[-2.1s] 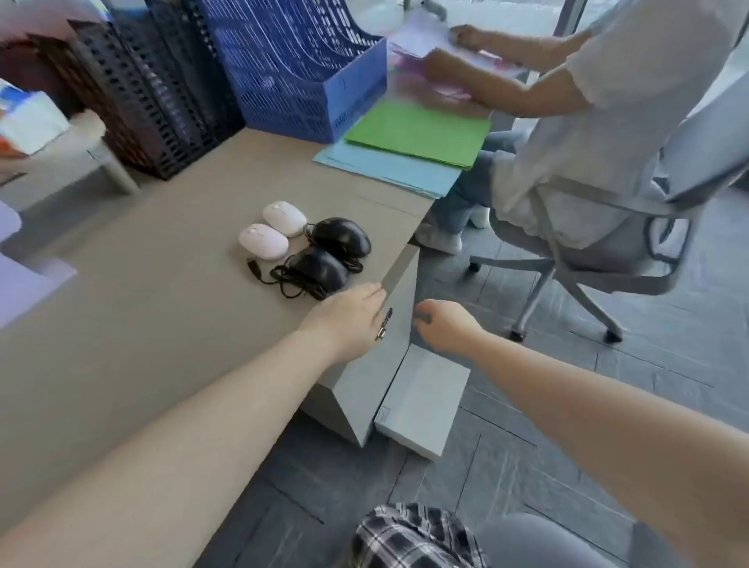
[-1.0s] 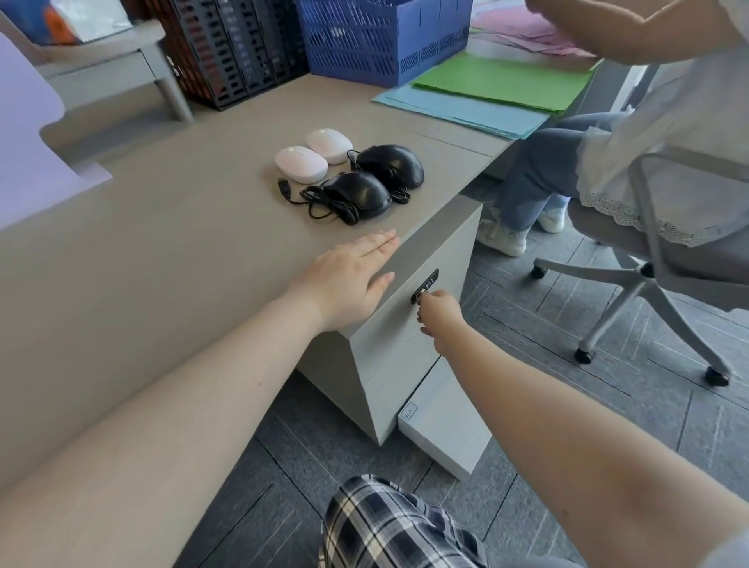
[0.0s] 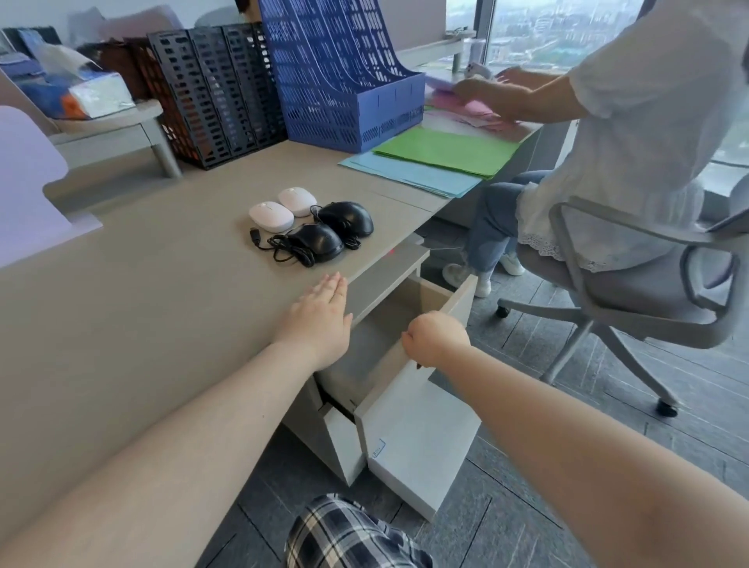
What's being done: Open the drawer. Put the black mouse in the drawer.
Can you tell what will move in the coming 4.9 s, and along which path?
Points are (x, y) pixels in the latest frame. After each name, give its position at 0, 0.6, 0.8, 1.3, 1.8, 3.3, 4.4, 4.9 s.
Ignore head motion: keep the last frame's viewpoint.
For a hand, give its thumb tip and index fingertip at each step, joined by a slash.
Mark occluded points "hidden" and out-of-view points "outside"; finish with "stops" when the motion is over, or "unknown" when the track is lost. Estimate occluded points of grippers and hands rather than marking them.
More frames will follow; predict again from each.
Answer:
light wooden drawer: (396, 365) (438, 391) (445, 388) (455, 406) stops
black wired mouse: (315, 242) (315, 242) (315, 242) (315, 242) (322, 243) (430, 328) (385, 359) (391, 364)
black wired mouse: (345, 220) (345, 220) (345, 220) (345, 220) (346, 220) (452, 308) (409, 338) (416, 343)
left hand: (349, 308)/(341, 270) (349, 321)/(337, 280) (348, 317)/(336, 280) (339, 275)/(308, 237) (351, 256)/(307, 216) (431, 347)/(422, 311) (401, 379)/(390, 351) (390, 335)/(389, 333)
right hand: (409, 327)/(423, 354) (504, 381)/(510, 395) (507, 384)/(507, 395) (417, 295)/(420, 303) (347, 227)/(360, 191) (456, 317)/(459, 313) (421, 355)/(415, 326) (410, 312)/(412, 320)

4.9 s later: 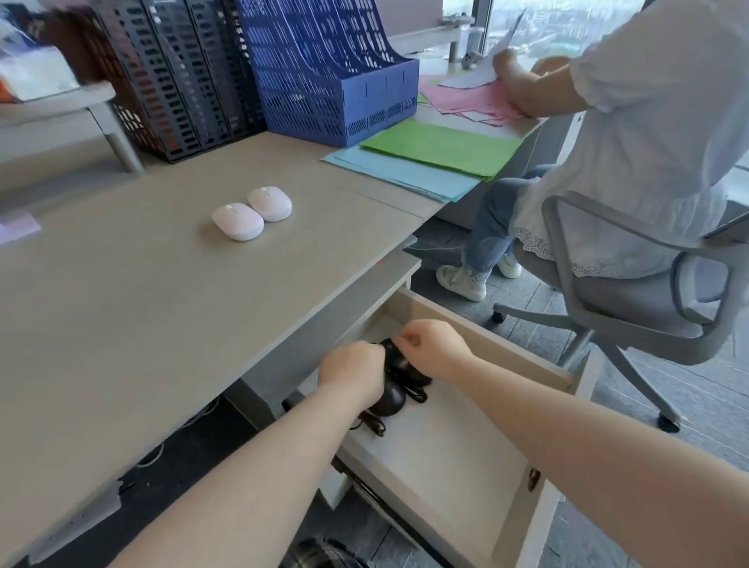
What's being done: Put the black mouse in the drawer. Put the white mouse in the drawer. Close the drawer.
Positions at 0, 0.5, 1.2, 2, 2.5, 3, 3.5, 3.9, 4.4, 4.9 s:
light wooden drawer: (451, 439) (451, 439) (451, 439) (451, 439) (451, 439) (451, 439) (451, 439) (451, 439) (464, 451) (412, 407)
white wireless mouse: (238, 221) (238, 221) (240, 219) (267, 253) (395, 353) (436, 429) (434, 434) (438, 433) (439, 450) (439, 450)
white wireless mouse: (269, 204) (269, 204) (263, 198) (307, 229) (438, 333) (452, 397) (445, 401) (451, 408) stops
left hand: (374, 362)/(373, 359) (262, 246)/(255, 230) (274, 226)/(217, 200) (312, 268)/(244, 231) (432, 370)/(361, 315) (465, 444)/(408, 398) (463, 459)/(408, 412) (466, 458)/(410, 413) (404, 299)/(377, 253) (348, 271)/(320, 249)
right hand: (398, 335)/(400, 342) (324, 237)/(332, 229) (249, 200)/(278, 196) (301, 242)/(326, 221) (433, 350)/(456, 305) (453, 412)/(470, 399) (450, 433)/(462, 397) (465, 404)/(468, 384) (565, 389)/(596, 376) (491, 346)/(504, 323)

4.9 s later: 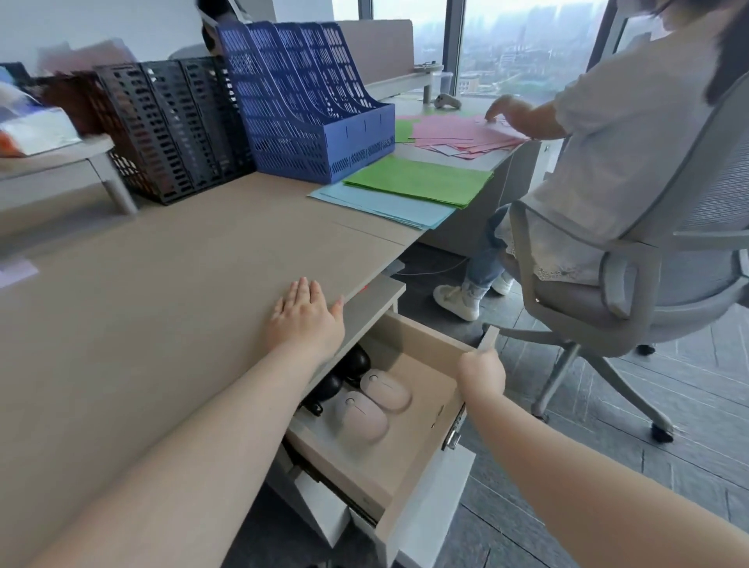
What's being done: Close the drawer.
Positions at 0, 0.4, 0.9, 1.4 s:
light wooden drawer: (404, 427) (366, 404) (349, 395) (342, 384)
left hand: (335, 297)/(309, 278) (331, 290)/(314, 270) (333, 289)/(320, 266) (334, 290)/(321, 267)
right hand: (475, 362)/(487, 339) (409, 373)/(412, 351) (382, 366)/(381, 335) (377, 374)/(373, 331)

